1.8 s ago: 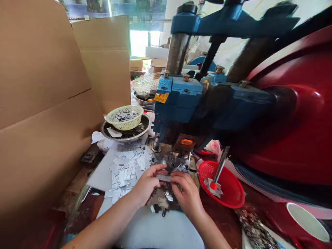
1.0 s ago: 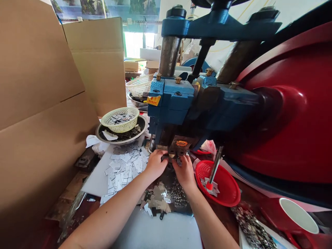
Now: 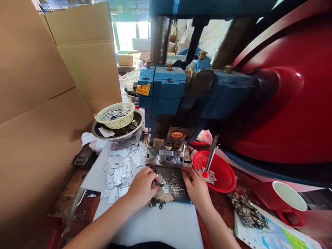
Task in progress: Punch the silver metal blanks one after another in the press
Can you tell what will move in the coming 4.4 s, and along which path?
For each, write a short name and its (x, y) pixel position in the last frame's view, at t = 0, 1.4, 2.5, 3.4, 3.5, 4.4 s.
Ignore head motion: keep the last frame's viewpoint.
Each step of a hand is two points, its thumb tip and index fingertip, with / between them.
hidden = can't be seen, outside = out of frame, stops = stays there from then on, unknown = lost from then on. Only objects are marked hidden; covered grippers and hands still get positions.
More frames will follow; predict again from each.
small flat metal tab: (158, 182) (162, 152) (164, 150) hidden hidden hidden
left hand: (158, 186)/(158, 183) (158, 151)/(160, 150) (161, 151)/(163, 148) (146, 178)/(149, 178) (142, 182)/(145, 180) (140, 173)/(141, 171)
right hand: (184, 171)/(181, 170) (166, 157)/(165, 152) (167, 159)/(167, 152) (212, 171)/(196, 161) (194, 162)/(188, 158) (188, 174)/(186, 173)

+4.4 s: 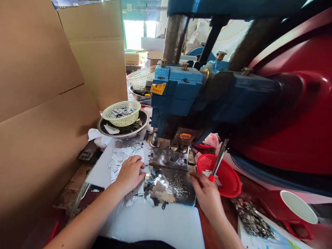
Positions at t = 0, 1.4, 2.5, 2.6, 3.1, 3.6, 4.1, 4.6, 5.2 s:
silver rectangular metal blank: hidden (157, 170) (165, 173) (167, 173) (170, 154) stops
silver rectangular metal blank: hidden hidden hidden hidden hidden hidden (163, 171) (162, 178) (164, 180)
left hand: (144, 172)/(144, 170) (155, 170)/(155, 165) (162, 169)/(163, 177) (164, 172)/(163, 177) (164, 159)/(168, 150) (163, 161)/(170, 155) (159, 161)/(164, 160) (157, 166)/(160, 175) (160, 175)/(162, 174)
right hand: (193, 177)/(190, 175) (172, 150)/(173, 153) (171, 174)/(168, 169) (171, 176)/(169, 166) (175, 152)/(174, 152) (174, 151)/(173, 150) (171, 168)/(167, 166) (171, 175)/(168, 171) (170, 179)/(168, 176)

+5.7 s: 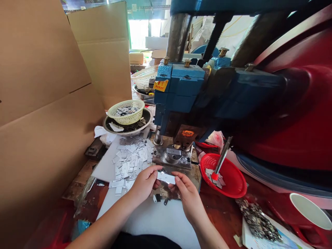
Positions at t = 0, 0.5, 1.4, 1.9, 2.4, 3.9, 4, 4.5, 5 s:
silver rectangular metal blank: (166, 178) (166, 179) (159, 216) stops
small flat metal tab: hidden hidden hidden hidden (167, 179) (170, 150) (171, 150) stops
left hand: (158, 172)/(162, 168) (158, 181)/(161, 169) (161, 200)/(164, 202) (167, 192)/(170, 191) (162, 183)/(169, 180) (168, 149)/(168, 148) (167, 149)/(168, 148) (170, 149)/(172, 148) (169, 149)/(172, 146)
right hand: (175, 175)/(171, 174) (171, 183)/(170, 173) (182, 187)/(179, 183) (190, 171)/(186, 167) (185, 168)/(182, 165) (179, 155)/(173, 150) stops

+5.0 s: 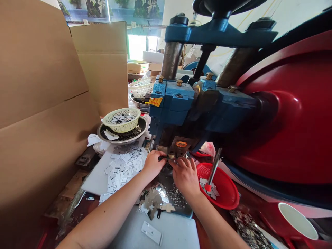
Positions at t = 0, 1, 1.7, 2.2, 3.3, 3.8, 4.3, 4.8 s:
silver rectangular metal blank: (170, 160) (167, 162) (206, 174) hidden hidden hidden hidden hidden
silver rectangular metal blank: (151, 232) (153, 233) (158, 202) (153, 196) (170, 158) (168, 162) stops
small flat metal tab: hidden hidden hidden hidden hidden hidden (153, 192) (157, 170)
left hand: (164, 159)/(166, 156) (148, 238)/(153, 225) (154, 208)/(159, 206) (152, 199)/(154, 190) (165, 159)/(170, 155) (150, 176)/(152, 179) (152, 197)/(152, 194) (154, 171)/(157, 171)

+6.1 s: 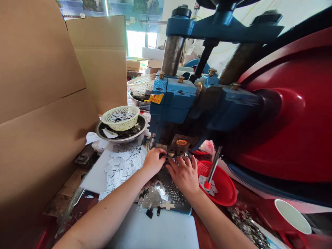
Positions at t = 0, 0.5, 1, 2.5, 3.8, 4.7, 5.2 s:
silver rectangular metal blank: hidden hidden hidden (148, 173) (163, 175) (169, 156) (168, 159)
left hand: (164, 156)/(166, 154) (149, 160)/(151, 158) (137, 181)/(140, 181) (142, 165)/(142, 170) (161, 169)/(162, 174) (165, 157)/(170, 152) (151, 194)/(151, 186)
right hand: (168, 164)/(168, 158) (210, 186)/(199, 177) (181, 164)/(180, 162) (171, 162)/(170, 162) (167, 176)/(168, 179) (172, 157)/(172, 155) (182, 180)/(180, 179)

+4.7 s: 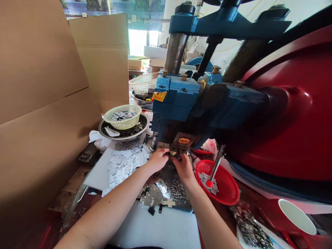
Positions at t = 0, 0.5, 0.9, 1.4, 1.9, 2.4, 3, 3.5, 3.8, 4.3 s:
small flat metal tab: hidden hidden hidden hidden hidden (151, 182) (155, 173) (168, 155) stops
left hand: (167, 156)/(172, 151) (152, 192)/(152, 183) (151, 192)/(151, 187) (150, 195)/(151, 190) (149, 192)/(150, 193) (148, 189)/(153, 179) (152, 174)/(156, 170) (166, 154)/(167, 154) stops
right hand: (174, 156)/(173, 154) (184, 178)/(182, 177) (181, 175)/(179, 170) (182, 175)/(181, 170) (183, 175)/(181, 173) (174, 157)/(172, 157) (170, 163)/(168, 157) (174, 162)/(171, 157) (174, 161)/(171, 158) (170, 163)/(170, 158)

